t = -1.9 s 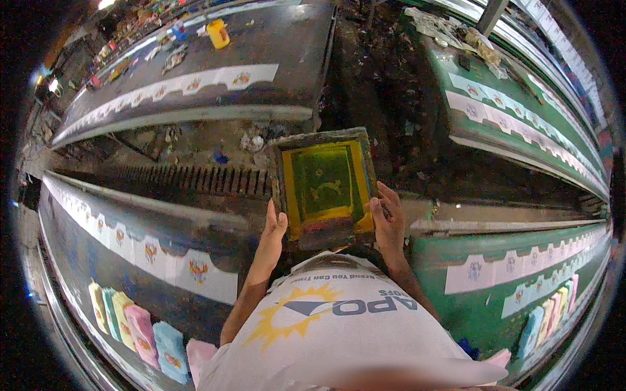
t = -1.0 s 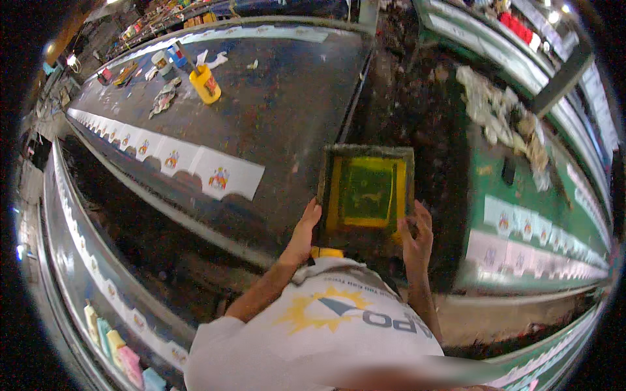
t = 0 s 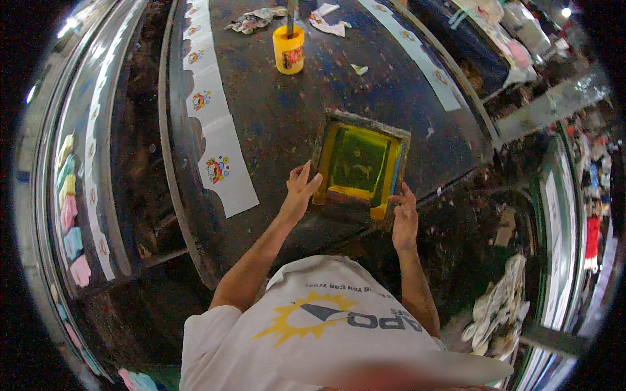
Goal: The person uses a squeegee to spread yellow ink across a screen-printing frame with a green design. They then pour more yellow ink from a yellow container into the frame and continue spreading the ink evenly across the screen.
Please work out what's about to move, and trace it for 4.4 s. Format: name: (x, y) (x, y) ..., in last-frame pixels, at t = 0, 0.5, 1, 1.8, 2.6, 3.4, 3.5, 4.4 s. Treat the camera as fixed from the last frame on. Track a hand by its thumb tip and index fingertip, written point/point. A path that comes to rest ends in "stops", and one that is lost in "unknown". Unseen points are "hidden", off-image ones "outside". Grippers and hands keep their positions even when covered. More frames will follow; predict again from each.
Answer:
wooden screen-printing frame: (360, 166) (369, 153) stops
wooden squeegee: (347, 205) (370, 186) (371, 188) (371, 188) (368, 193) (371, 122) stops
yellow ink container: (289, 50) (289, 50) (289, 50) (293, 48) (293, 84) (297, 159) (305, 156) (364, 162)
long ink stirring stick: (291, 17) (291, 17) (291, 17) (290, 21) (280, 36) (290, 110) (314, 129) (472, 193)
left hand: (317, 175)/(306, 163) (328, 166)/(316, 159) (289, 85)/(255, 62) (309, 70)/(277, 49) (304, 111)/(283, 84) (308, 185)/(284, 153) (312, 185)/(287, 149) (319, 161)/(347, 134)
right hand: (397, 207)/(401, 187) (401, 183)/(400, 169) (407, 184)/(408, 174) (389, 182)/(392, 167) (383, 212)/(379, 192) (379, 124)/(380, 110) (380, 121)/(383, 103) (413, 177)/(412, 165)

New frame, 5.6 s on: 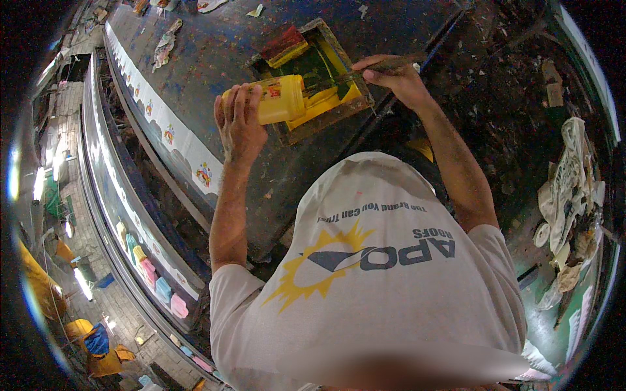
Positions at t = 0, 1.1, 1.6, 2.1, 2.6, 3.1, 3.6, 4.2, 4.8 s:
yellow ink container: (272, 101) (272, 102) (258, 110) (255, 114) (249, 122) (249, 117) (242, 114) (232, 103) (189, 61)
long ink stirring stick: (362, 73) (368, 73) (358, 75) (363, 73) (373, 64) (351, 59) (339, 53) (237, 47) (175, 46)
left hand: (256, 113)/(259, 86) (257, 113)/(262, 86) (252, 121)/(247, 96) (258, 129)/(235, 106) (261, 134)/(233, 116) (261, 127)/(240, 106) (253, 122)/(231, 104) (268, 116)/(231, 96) (219, 59)/(202, 54)
right hand: (362, 76)/(354, 68) (368, 77)/(362, 69) (369, 77)/(361, 70) (403, 64)/(398, 56) (410, 53)/(402, 45) (373, 57)/(362, 50) (367, 48)/(352, 38) (228, 45)/(246, 29) (298, 37)/(284, 24)

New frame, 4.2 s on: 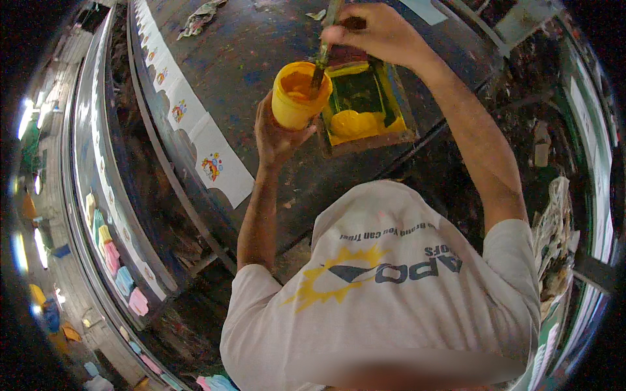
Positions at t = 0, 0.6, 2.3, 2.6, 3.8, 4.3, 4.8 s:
wooden screen-printing frame: (362, 100) (362, 100) (326, 125) (295, 232) (236, 364) (195, 370) (174, 362)
wooden squeegee: (346, 61) (346, 61) (352, 173) (340, 255) (257, 357) (205, 362) (183, 357)
yellow ink container: (300, 95) (246, 35) (247, 36) (247, 36) hidden hidden hidden
long ink stirring stick: (326, 41) (227, 15) hidden hidden hidden hidden hidden
left hand: (314, 122)/(280, 88) (269, 47)/(249, 35) (307, 170)/(268, 158) (298, 279)/(265, 284) (264, 379)/(265, 379) (222, 378)/(225, 377) (195, 373)/(199, 370)
right hand: (325, 35)/(335, 28) (355, 54)/(344, 37) (403, 124)/(391, 122) (351, 198)/(348, 186) (223, 329)/(226, 320) (179, 350)/(182, 347) (164, 346)/(166, 341)

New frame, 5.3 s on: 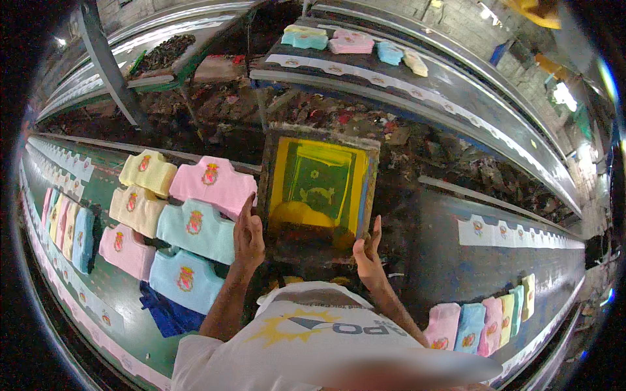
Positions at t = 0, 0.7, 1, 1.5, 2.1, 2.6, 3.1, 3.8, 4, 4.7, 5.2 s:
wooden screen-printing frame: (316, 193) (298, 106) (301, 75) (259, 69) (193, 57) (206, 41) (233, 18) (254, 8) (254, 5) outside outside
wooden squeegee: (304, 241) (303, 135) (309, 97) (268, 85) (194, 68) (205, 52) (229, 26) (249, 13) (248, 10) (260, 1) outside
left hand: (254, 216)/(249, 196) (277, 126)/(249, 120) (285, 94)/(264, 95) (244, 79)/(219, 88) (176, 63)/(167, 69) (190, 46)/(180, 48) (218, 25)/(210, 25) (239, 11)/(236, 10) (239, 8)/(237, 6) (251, 1)/outside outside
right hand: (355, 240)/(381, 217) (338, 122)/(340, 119) (341, 86)/(349, 84) (292, 73)/(293, 78) (217, 62)/(229, 59) (230, 49)/(240, 46) (252, 18)/(259, 23) (266, 10)/(277, 12) (263, 8)/(275, 10) outside/(279, 2) outside

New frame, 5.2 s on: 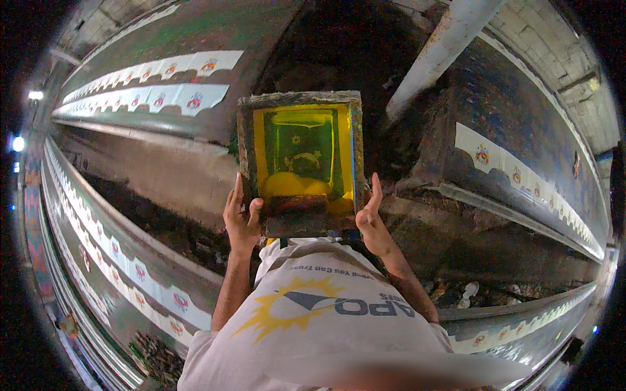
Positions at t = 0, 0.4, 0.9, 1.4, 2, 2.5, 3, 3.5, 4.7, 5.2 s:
wooden screen-printing frame: (301, 160) (294, 71) (267, 23) outside outside outside outside outside outside outside
wooden squeegee: (295, 214) (287, 113) (271, 49) outside outside outside outside outside outside outside
left hand: (258, 197)/(239, 172) (253, 103)/(239, 87) (238, 51)/(224, 52) outside outside outside outside outside outside/(353, 1) outside
right hand: (347, 211)/(382, 175) (338, 105)/(355, 90) (304, 28)/(317, 30) outside outside outside outside outside outside outside

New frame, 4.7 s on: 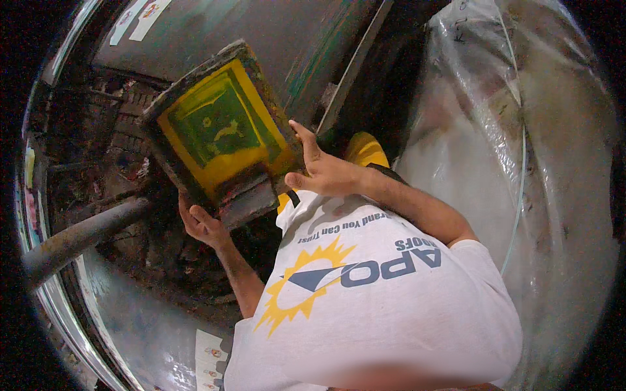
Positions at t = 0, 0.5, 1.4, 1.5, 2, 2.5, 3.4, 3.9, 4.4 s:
wooden screen-printing frame: (224, 134) (218, 88) (279, 7) (278, 8) outside outside outside outside outside
wooden squeegee: (246, 196) (259, 118) (331, 10) (328, 11) outside outside outside outside outside
left hand: (190, 206)/(179, 192) (199, 181)/(183, 179) (266, 70)/(243, 85) (266, 68)/(244, 83) outside/(275, 16) outside/(282, 1) outside outside outside
right hand: (284, 181)/(296, 118) (291, 87)/(276, 59) outside outside outside outside outside outside outside

